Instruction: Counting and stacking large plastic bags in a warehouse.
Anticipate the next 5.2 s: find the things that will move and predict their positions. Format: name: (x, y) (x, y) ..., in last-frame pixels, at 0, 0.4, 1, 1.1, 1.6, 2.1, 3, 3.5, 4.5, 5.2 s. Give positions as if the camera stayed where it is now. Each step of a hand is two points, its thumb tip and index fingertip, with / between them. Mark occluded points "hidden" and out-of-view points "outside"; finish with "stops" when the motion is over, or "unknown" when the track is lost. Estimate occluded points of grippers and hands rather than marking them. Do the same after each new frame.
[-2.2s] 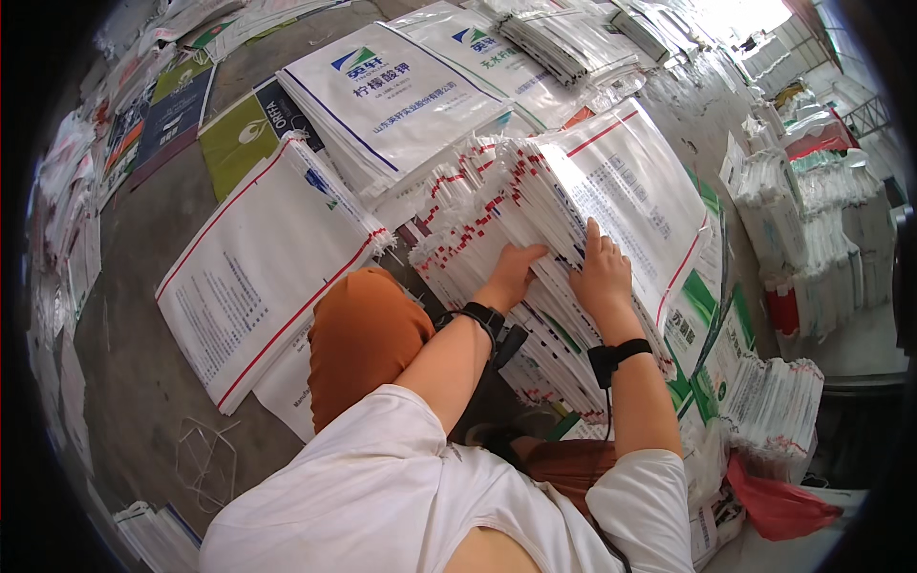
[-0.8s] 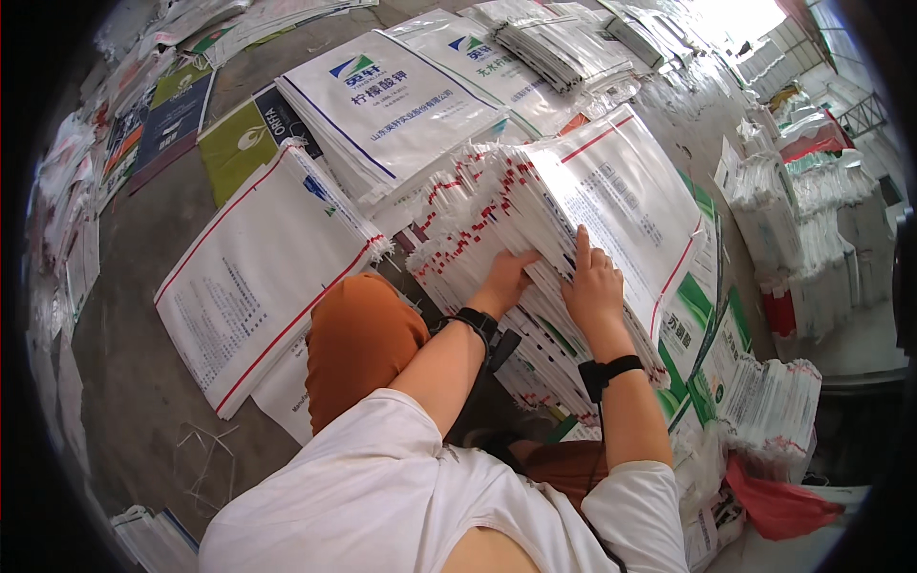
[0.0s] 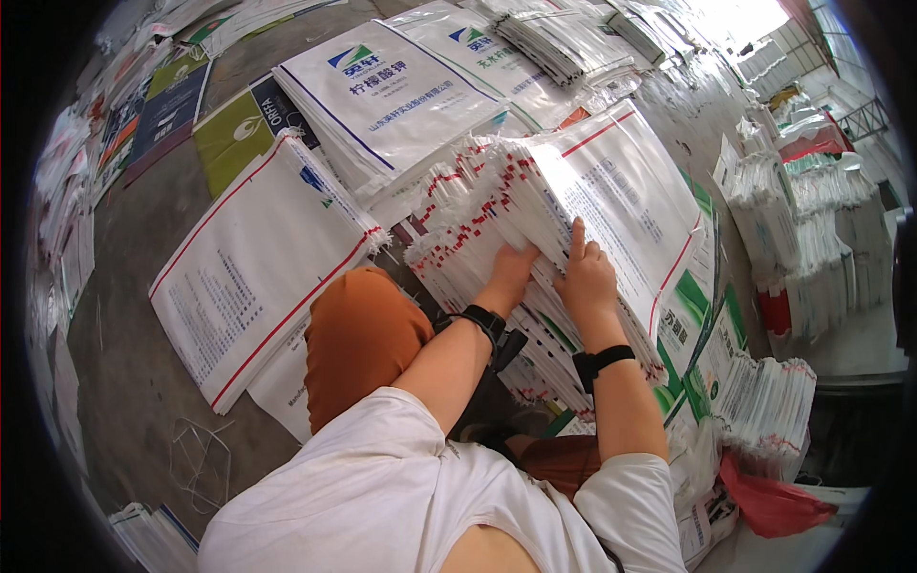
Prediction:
bundle of white bags with red stripes: (602, 225) (603, 229) (621, 230) (617, 229) (607, 230) (613, 238) (636, 235) (606, 234) (609, 234) (612, 227)
left hand: (542, 246)/(547, 242) (538, 256)/(542, 247) (558, 258)/(563, 243) (558, 257)/(564, 246) (549, 265)/(554, 266) (548, 262)/(557, 258) (525, 244)/(522, 246) (543, 271)/(538, 267) (547, 274)/(547, 268) (558, 271)/(556, 262)
right hand: (564, 280)/(585, 223) (572, 287)/(588, 234) (580, 305)/(615, 246) (583, 306)/(615, 248) (576, 301)/(587, 243) (567, 314)/(589, 262) (602, 298)/(638, 247) (578, 316)/(607, 277) (591, 309)/(623, 269) (588, 315)/(628, 261)

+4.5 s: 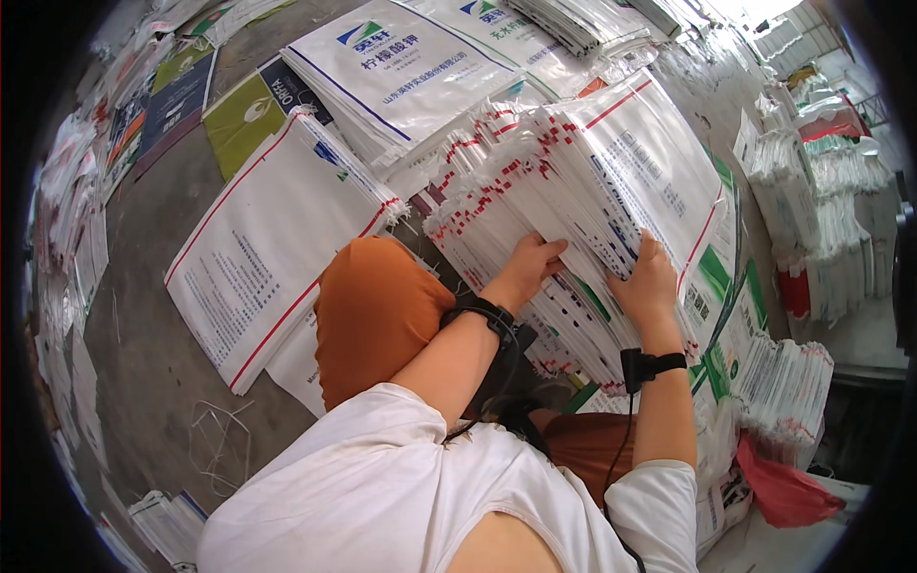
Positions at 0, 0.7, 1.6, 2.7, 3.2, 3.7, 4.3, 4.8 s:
left hand: (568, 239)/(568, 234) (580, 236)/(577, 227) (569, 243)/(564, 239) (576, 240)/(575, 234) (566, 240)/(567, 236) (560, 242)/(565, 236) (575, 250)/(578, 238) (602, 270)/(592, 244)
right hand: (615, 276)/(646, 234) (611, 283)/(651, 225) (620, 293)/(638, 256) (608, 275)/(635, 216) (617, 289)/(622, 228) (602, 282)/(601, 223) (589, 288)/(626, 226) (608, 297)/(646, 234)

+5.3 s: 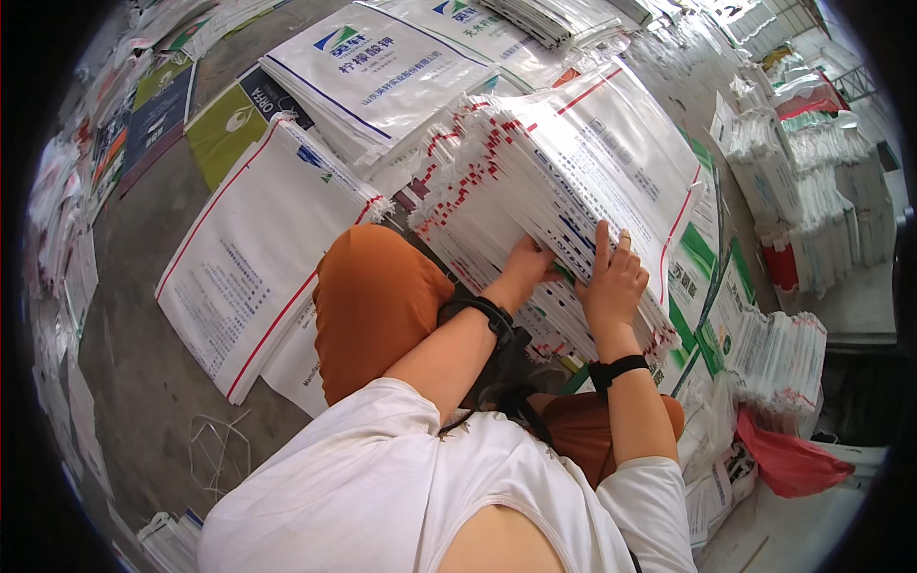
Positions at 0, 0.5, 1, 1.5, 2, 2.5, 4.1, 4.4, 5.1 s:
bundle of white bags with red stripes: (602, 183) (607, 176) (612, 183) (624, 171) (601, 182) (603, 173) (608, 172) (604, 178) (586, 184)
left hand: (561, 243)/(560, 235) (560, 236)/(561, 229) (566, 231)/(573, 219) (500, 214)/(470, 209) (535, 226)/(533, 226) (540, 223)/(541, 224) (548, 226)/(548, 216) (541, 234)/(539, 225) (528, 227)/(531, 224)
right hand: (583, 287)/(607, 224) (594, 274)/(609, 209) (586, 277)/(610, 207) (611, 250)/(635, 186) (583, 276)/(601, 213) (586, 269)/(602, 209) (585, 266)/(617, 200) (578, 270)/(595, 202) (569, 263)/(570, 209)

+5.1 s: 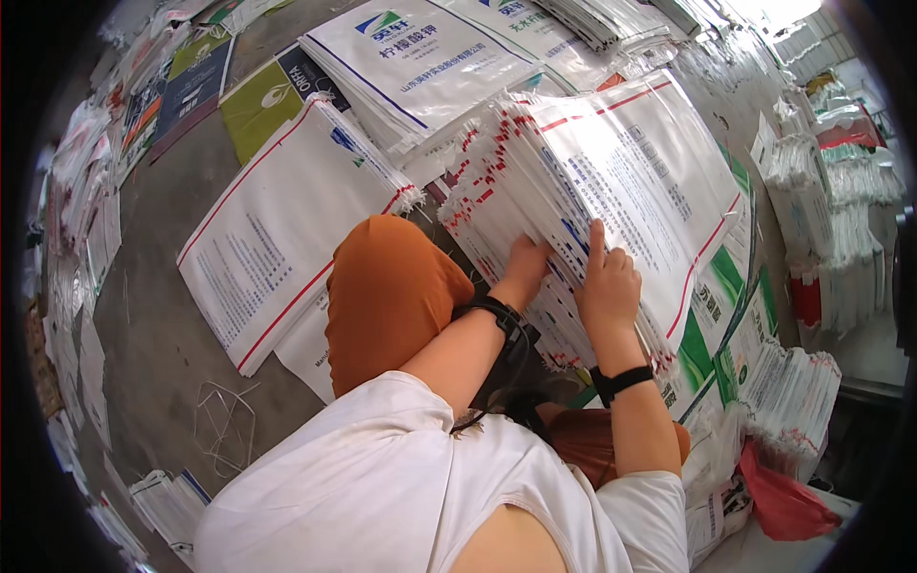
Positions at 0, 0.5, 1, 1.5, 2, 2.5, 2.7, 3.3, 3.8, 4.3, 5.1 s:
bundle of white bags with red stripes: (619, 198) (643, 199) (634, 198) (644, 191) (658, 185) (685, 179) (695, 179) (683, 191) (675, 189) (669, 191) (664, 201)
single white bag with red stripes: (525, 235) (525, 235) (525, 235) (525, 235) (525, 235) (525, 235) (525, 235) (525, 235) (642, 237) (659, 258) (605, 293)
left hand: (555, 234)/(558, 232) (571, 237)/(559, 216) (526, 222)/(510, 223) (539, 241)/(524, 231) (559, 290)/(559, 244) (532, 281)/(557, 253) (528, 283)/(556, 261) (531, 283)/(555, 266) (561, 241)/(564, 237) (576, 232)/(579, 230) (549, 244)/(570, 235)
right hand: (593, 278)/(600, 222) (598, 294)/(631, 225) (603, 290)/(630, 214) (624, 279)/(650, 203) (645, 260)/(665, 190) (700, 228)/(717, 182) (717, 218)/(730, 182) (710, 220)/(716, 193) (699, 225)/(713, 192) (667, 243)/(694, 191) (617, 271)/(653, 207)

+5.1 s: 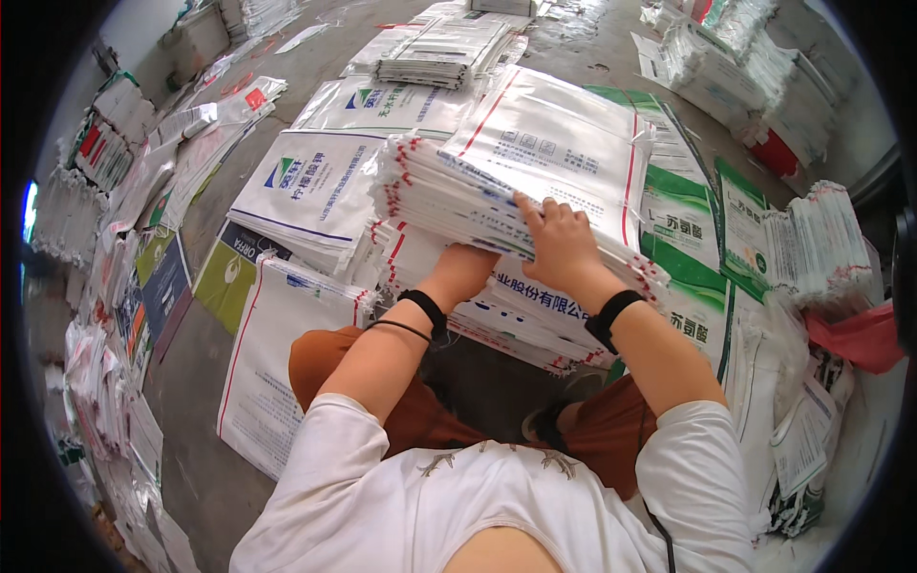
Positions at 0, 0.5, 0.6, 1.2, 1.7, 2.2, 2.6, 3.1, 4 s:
bundle of white bags with red stripes: (533, 179) (527, 180) (532, 180) (541, 177) (546, 174) (550, 168) (543, 166) (537, 170) (534, 165)
single white bag with red stripes: (509, 286) (490, 294) (496, 293) (507, 231) (495, 238) (506, 282) (510, 301) (522, 298) (502, 313)
left hand: (481, 273)/(493, 256) (483, 268)/(501, 241) (489, 268)/(504, 243) (497, 245)/(497, 237) (484, 258)/(502, 244) (485, 264)/(516, 265) (506, 280)/(519, 271) (502, 276)/(515, 270) (481, 363)/(509, 347)
right hand: (534, 261)/(527, 191) (530, 267)/(510, 216) (535, 264)/(514, 212) (544, 247)/(530, 177) (541, 238)/(529, 174) (540, 251)/(532, 185) (530, 278)/(524, 215) (540, 282)/(536, 215) (521, 258)/(514, 189)

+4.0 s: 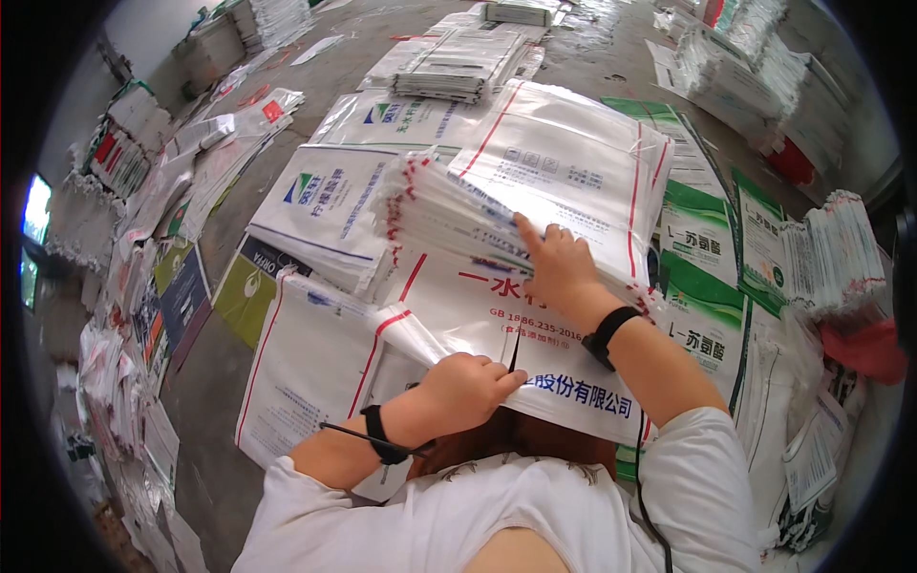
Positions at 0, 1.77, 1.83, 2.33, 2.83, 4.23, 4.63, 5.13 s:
bundle of white bags with red stripes: (542, 193) (515, 189) (519, 188) (524, 193) (524, 208) (505, 210) stops
single white bag with red stripes: (513, 337) (165, 527) (167, 543) (151, 533) (277, 443) (345, 384) (340, 393) (327, 399)
right hand: (531, 287)/(522, 218) (574, 235)/(558, 179) (574, 234)/(557, 178) (575, 246)/(565, 188) (571, 263)/(561, 203) (584, 289)/(567, 222) stops

